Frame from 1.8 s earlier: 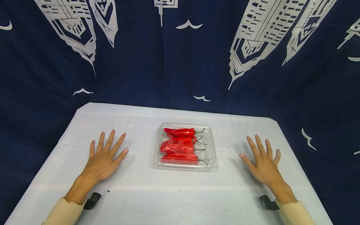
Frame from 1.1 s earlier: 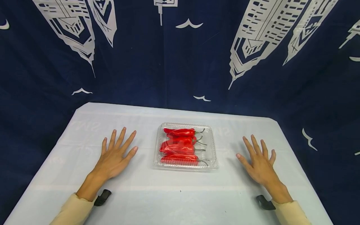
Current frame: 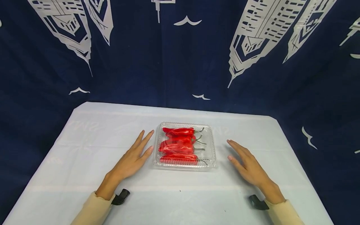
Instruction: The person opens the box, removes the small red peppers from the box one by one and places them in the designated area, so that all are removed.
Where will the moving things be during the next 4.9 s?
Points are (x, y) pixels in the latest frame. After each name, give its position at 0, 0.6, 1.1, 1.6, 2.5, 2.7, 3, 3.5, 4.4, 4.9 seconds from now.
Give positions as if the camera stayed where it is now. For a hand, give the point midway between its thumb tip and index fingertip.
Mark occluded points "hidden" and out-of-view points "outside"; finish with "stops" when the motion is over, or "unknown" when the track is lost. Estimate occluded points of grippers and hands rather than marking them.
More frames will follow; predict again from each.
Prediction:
left hand: (157, 140) (165, 142) stops
right hand: (232, 149) (228, 151) (223, 153) (219, 154) (219, 155) (218, 155) (218, 155) (218, 156) (218, 161) (218, 162)

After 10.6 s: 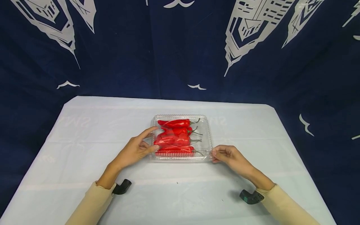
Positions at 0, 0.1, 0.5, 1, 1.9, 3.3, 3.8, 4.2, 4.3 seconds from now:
left hand: (162, 138) (162, 138) (162, 138) (162, 137) (159, 135) (155, 139) stops

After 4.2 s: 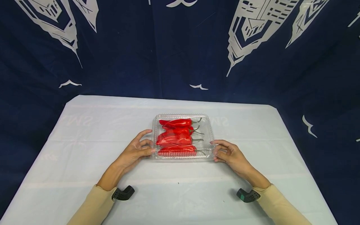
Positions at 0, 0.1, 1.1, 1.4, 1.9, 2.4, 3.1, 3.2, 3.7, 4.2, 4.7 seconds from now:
left hand: (158, 140) (158, 140) (158, 144) (159, 146) (160, 148) (160, 152) (160, 155) stops

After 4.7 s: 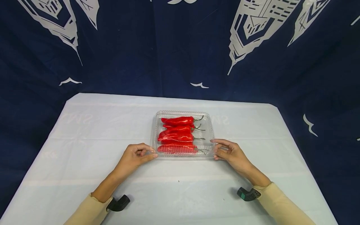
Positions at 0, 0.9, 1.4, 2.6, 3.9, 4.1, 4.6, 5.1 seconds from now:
clear plastic clamshell box: (183, 134) (183, 127) stops
left hand: (161, 155) (159, 148) (159, 148) (157, 140) (176, 131) (180, 133) (183, 135) (184, 138)
right hand: (217, 147) (217, 147) (216, 147) (214, 136) stops

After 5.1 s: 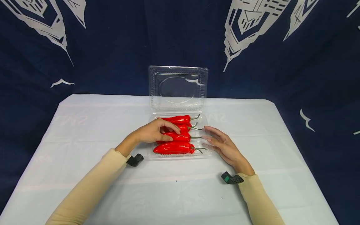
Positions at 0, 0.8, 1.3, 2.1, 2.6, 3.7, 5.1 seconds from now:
small red pepper: (173, 136) (173, 137) (172, 138) (171, 139) (172, 139) (154, 125) (116, 117)
left hand: (180, 137) (180, 139) (181, 139) (181, 140) (182, 139) (164, 123) (127, 114)

